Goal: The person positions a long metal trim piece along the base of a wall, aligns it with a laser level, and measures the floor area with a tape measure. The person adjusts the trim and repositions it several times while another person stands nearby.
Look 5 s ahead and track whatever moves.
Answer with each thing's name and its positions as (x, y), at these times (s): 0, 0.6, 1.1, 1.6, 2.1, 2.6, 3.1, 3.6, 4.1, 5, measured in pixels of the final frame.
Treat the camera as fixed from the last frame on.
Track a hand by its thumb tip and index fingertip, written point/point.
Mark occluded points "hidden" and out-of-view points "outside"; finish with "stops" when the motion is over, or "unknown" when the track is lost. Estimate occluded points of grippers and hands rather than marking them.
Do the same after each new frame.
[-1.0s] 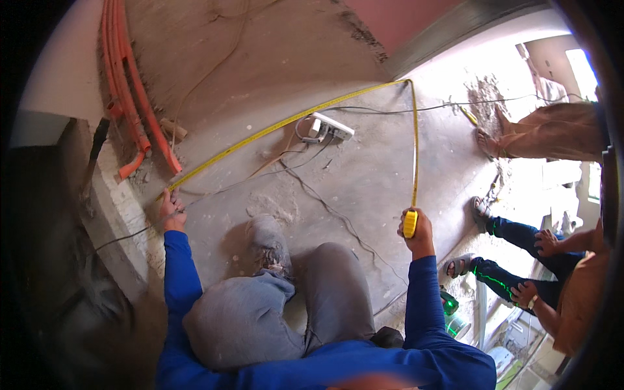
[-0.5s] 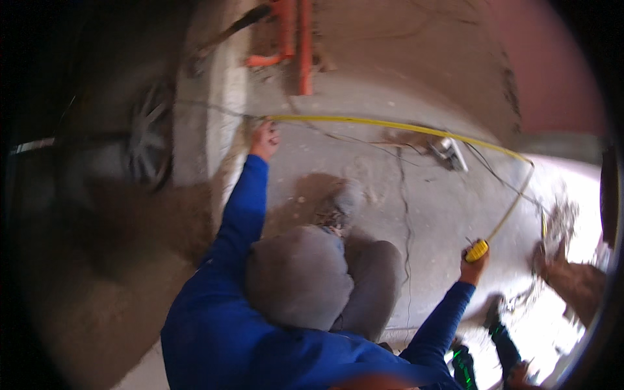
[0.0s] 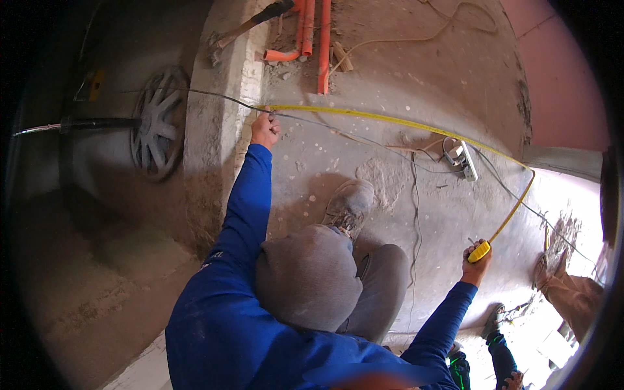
yellow tape measure: (479, 253) (471, 244) (469, 240) (470, 239) (470, 237) (470, 232) stops
left hand: (268, 108)/(273, 111) (254, 108)/(264, 109) (254, 106)/(265, 108) (254, 108)/(264, 112) stops
right hand: (488, 242)/(482, 240) (482, 237)/(477, 233) (482, 233)/(475, 232) (483, 233)/(476, 231) (479, 229)/(474, 227) (481, 227)/(474, 224) stops

